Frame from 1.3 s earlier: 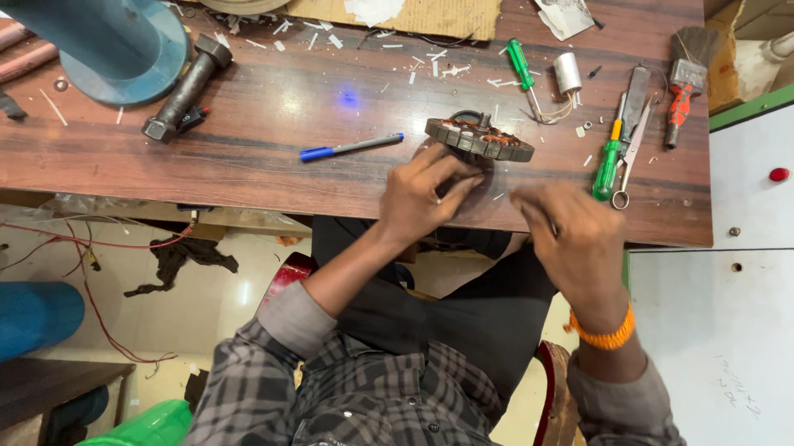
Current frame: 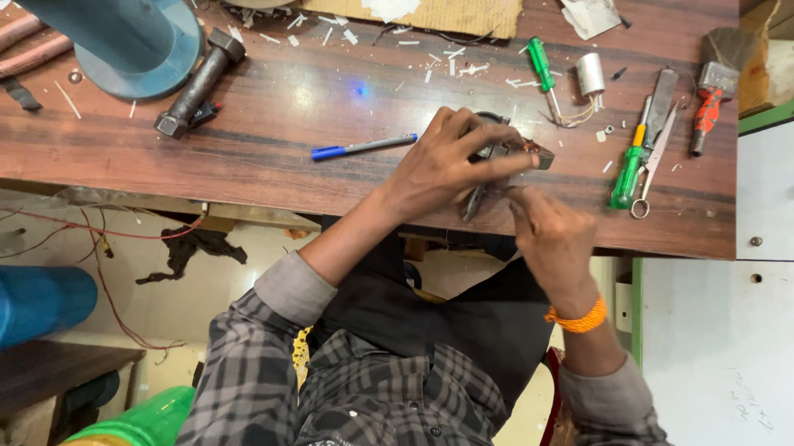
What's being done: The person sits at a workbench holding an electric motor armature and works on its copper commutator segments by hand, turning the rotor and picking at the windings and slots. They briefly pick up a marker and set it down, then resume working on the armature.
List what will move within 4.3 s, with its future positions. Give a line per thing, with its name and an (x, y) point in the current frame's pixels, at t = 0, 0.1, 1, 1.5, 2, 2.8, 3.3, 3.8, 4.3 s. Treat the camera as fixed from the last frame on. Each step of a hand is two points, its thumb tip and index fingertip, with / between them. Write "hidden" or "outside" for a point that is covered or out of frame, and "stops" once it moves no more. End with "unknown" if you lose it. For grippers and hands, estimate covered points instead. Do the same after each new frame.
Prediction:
left hand: (499, 182)/(531, 159) (493, 192)/(521, 177) (502, 166)/(501, 164) (512, 170)/(555, 144) (498, 167)/(517, 113) (497, 186)/(502, 174) (490, 172)/(485, 166) (509, 184)/(507, 167) (499, 171)/(534, 111)
right hand: (514, 203)/(514, 195) (510, 207)/(509, 199) (531, 117)/(534, 109) (582, 138)/(583, 134) (552, 177)/(555, 172) (523, 214)/(524, 201) (530, 151)/(538, 144) (548, 121)/(551, 115) (530, 192)/(533, 184)

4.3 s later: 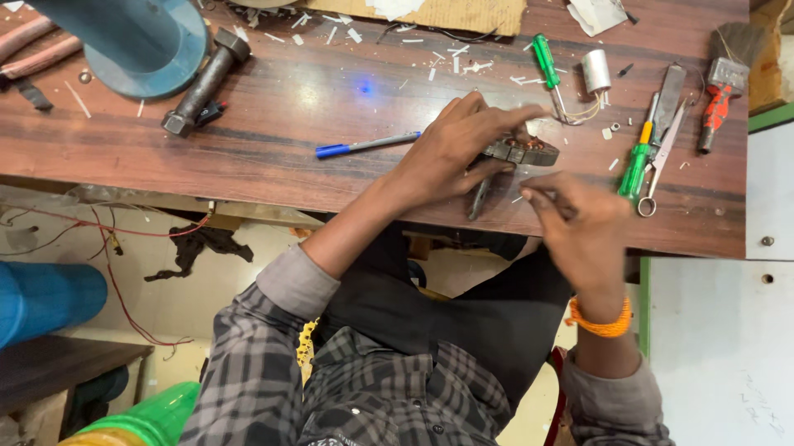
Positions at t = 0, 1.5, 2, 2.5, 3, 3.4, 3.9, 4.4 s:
left hand: (504, 169)/(539, 109) (510, 174)/(503, 165) (503, 169)/(538, 124) (503, 197)/(515, 178) (496, 174)/(485, 171) (506, 172)/(491, 173) (501, 170)/(498, 161) (507, 168)/(540, 117)
right hand: (535, 190)/(538, 182) (549, 107)/(553, 102) (552, 188)/(555, 179) (513, 220)/(513, 212) (541, 166)/(549, 164) (529, 126)/(530, 119) (536, 107)/(540, 102) (567, 180)/(571, 178)

